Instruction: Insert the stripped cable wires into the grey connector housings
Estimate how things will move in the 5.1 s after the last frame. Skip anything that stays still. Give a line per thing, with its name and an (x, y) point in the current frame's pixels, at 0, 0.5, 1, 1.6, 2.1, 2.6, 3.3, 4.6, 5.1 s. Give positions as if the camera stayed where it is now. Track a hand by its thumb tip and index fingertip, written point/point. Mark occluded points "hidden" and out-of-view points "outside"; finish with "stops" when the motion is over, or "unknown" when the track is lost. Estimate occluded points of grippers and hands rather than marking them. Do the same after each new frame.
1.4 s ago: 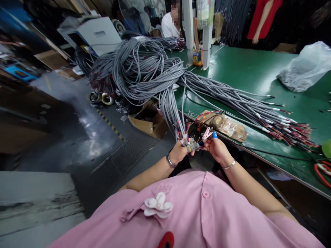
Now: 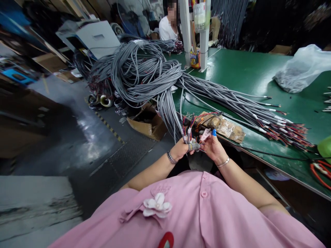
left hand: (200, 146)/(195, 150) (198, 146)/(194, 153) (200, 146)/(196, 153) (200, 146)/(197, 153) (198, 148)/(196, 154) (198, 147)/(196, 152) (196, 149)/(193, 153) (197, 154)/(195, 157) (193, 144)/(194, 152)
right hand: (213, 131)/(204, 134) (211, 133)/(205, 135) (210, 132)/(205, 134) (211, 131)/(206, 134) (214, 132)/(206, 135) (212, 132)/(205, 134) (209, 136)/(201, 142) (198, 146)/(199, 149) (211, 137)/(205, 142)

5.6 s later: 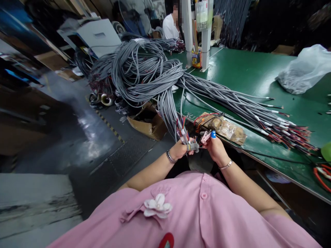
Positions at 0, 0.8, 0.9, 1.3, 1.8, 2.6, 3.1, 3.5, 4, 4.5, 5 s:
left hand: (198, 146)/(193, 150) (199, 148)/(194, 153) (198, 149)/(194, 155) (200, 145)/(195, 153) (199, 147)/(194, 155) (197, 149)/(195, 154) (195, 151)/(192, 156) (197, 158)/(192, 160) (197, 151)/(196, 157) (195, 152)/(194, 157) (195, 148)/(195, 153)

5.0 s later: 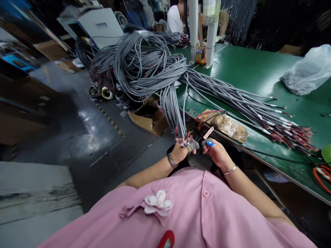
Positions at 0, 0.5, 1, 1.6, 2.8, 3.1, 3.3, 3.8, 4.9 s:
bunch of grey cables with stripped coloured wires: (176, 121) (177, 120) (177, 120) (177, 119) (177, 120) (177, 121) (177, 121) (174, 122) (165, 116)
left hand: (197, 144)/(197, 149) (202, 143)/(200, 149) (203, 145)/(199, 151) (203, 143)/(200, 151) (199, 143)/(198, 149) (198, 144)/(197, 149) (198, 143)/(197, 150) (183, 139)/(192, 136) (155, 132)/(169, 121)
right hand: (208, 142)/(205, 143) (213, 131)/(208, 136) (216, 128)/(208, 133) (217, 130)/(206, 134) (213, 130)/(208, 131) (213, 130)/(209, 132) (217, 131)/(208, 134) (219, 139)/(213, 143) (209, 150)/(204, 153)

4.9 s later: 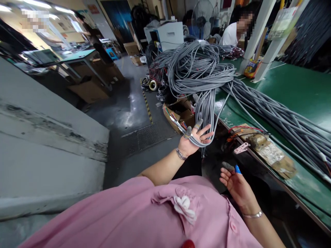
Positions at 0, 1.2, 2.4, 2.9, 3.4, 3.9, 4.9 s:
bunch of grey cables with stripped coloured wires: (205, 117) (204, 133) (208, 130) (209, 126) stops
left hand: (192, 128)/(205, 123) (225, 171)/(233, 165) (221, 175)/(224, 171) (223, 162)/(221, 166) (228, 161)/(224, 168) (228, 164)/(223, 170) (226, 161)/(224, 166)
right hand: (235, 169)/(228, 170) (233, 173)/(233, 166) (228, 171)/(228, 173) (229, 161)/(229, 164) (234, 163)/(233, 165) (231, 159)/(229, 162) (231, 160)/(230, 160)

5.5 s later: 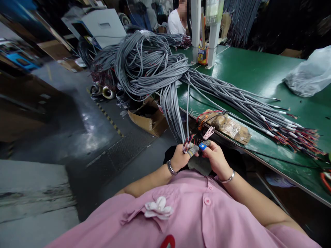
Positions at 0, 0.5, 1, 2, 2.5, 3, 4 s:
left hand: (198, 149)/(199, 154) (196, 146)/(196, 153) (197, 144)/(196, 148) (204, 146)/(200, 150) stops
right hand: (201, 145)/(203, 148) (202, 147)/(202, 148) (214, 134)/(206, 138) (219, 129)/(209, 133) (216, 130)/(207, 134) (215, 129)/(208, 132) (215, 132)/(209, 135)

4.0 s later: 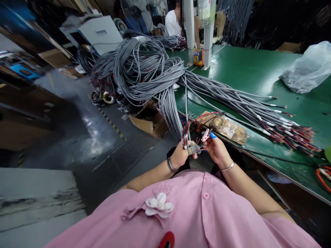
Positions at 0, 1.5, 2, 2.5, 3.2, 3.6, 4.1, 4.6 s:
left hand: (199, 147)/(197, 153) (200, 156)/(197, 160) (199, 152)/(197, 158) (200, 154)/(198, 159) (195, 148)/(197, 153) (195, 146)/(194, 151) (200, 146)/(199, 152) (199, 148)/(198, 154)
right hand: (212, 134)/(207, 137) (201, 149)/(200, 150) (200, 150)/(200, 148) (200, 149)/(201, 152) (200, 147)/(201, 148) (209, 143)/(205, 145) (213, 132)/(205, 137) (216, 131)/(204, 135)

